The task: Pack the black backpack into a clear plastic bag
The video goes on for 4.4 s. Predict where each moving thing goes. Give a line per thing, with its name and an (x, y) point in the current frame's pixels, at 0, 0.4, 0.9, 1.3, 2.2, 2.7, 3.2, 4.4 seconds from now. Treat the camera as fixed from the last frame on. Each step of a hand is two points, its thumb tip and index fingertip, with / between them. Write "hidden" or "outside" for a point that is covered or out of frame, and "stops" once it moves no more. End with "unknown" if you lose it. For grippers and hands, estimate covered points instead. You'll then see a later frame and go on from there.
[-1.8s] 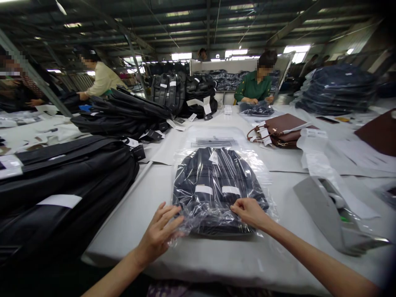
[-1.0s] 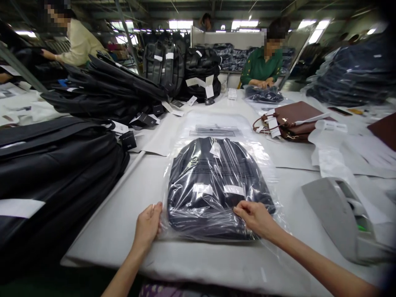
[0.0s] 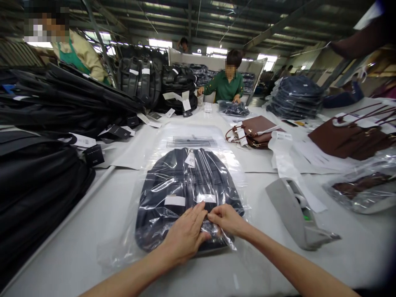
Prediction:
left hand: (206, 235)/(209, 212) (206, 233)/(207, 210) (205, 232)/(207, 207) (202, 234)/(205, 227) (200, 223)/(199, 230) (203, 215)/(197, 226) (208, 218)/(197, 227) (210, 215)/(198, 222)
right hand: (208, 216)/(214, 226) (257, 208)/(247, 194) (258, 251)/(248, 244) (268, 245)/(259, 240) (260, 222)/(253, 228) (245, 210)/(244, 220) (244, 208)/(242, 217) (249, 228)/(242, 212)

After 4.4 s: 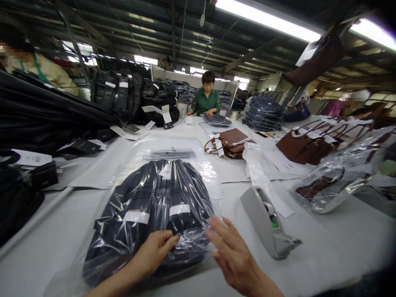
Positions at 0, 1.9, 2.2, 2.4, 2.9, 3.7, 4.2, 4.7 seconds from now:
left hand: (180, 237)/(167, 248) (179, 237)/(167, 247) (179, 237)/(165, 248) (179, 238)/(165, 250) (178, 238)/(167, 253) (176, 240)/(174, 253) (175, 247)/(174, 254) outside/(52, 240)
right hand: (218, 248)/(211, 231) (300, 266)/(301, 270) (286, 267)/(285, 271) (226, 244)/(229, 254) (192, 238)/(192, 240) (171, 234)/(171, 219) (168, 265)/(161, 225) (162, 262)/(164, 268)

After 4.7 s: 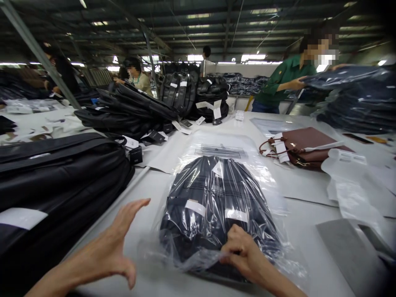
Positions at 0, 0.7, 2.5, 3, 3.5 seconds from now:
left hand: (141, 287)/(149, 205) (155, 218)/(158, 236) (166, 218)/(163, 234) (135, 219)/(135, 221) (186, 257)/(186, 229)
right hand: (220, 257)/(222, 264) (225, 249)/(229, 259) (199, 266)/(195, 229) (196, 269)/(194, 228) (201, 263)/(204, 221)

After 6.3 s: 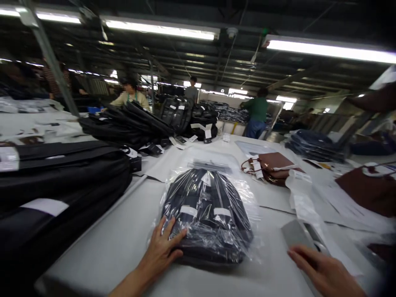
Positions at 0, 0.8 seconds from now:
left hand: (178, 245)/(186, 229) (178, 257)/(189, 233)
right hand: (290, 258)/(293, 260) (184, 228)/(181, 220)

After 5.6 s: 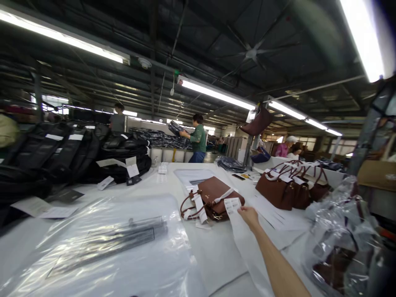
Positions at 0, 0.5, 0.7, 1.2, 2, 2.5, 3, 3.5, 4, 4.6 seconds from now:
white strip of barcode labels: (244, 238) outside outside outside outside outside outside outside (201, 279) (186, 282)
right hand: (237, 206)/(239, 208) outside/(131, 294) outside outside/(160, 280) outside outside unknown

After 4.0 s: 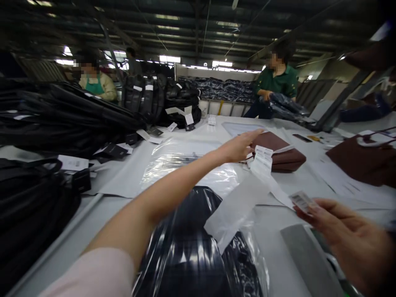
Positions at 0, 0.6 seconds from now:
white strip of barcode labels: (254, 188) (247, 183)
small barcode sticker: (302, 202) (190, 209)
left hand: (251, 153)/(262, 137) (173, 251)/(183, 222)
right hand: (311, 209)/(307, 203) (192, 209)/(195, 214)

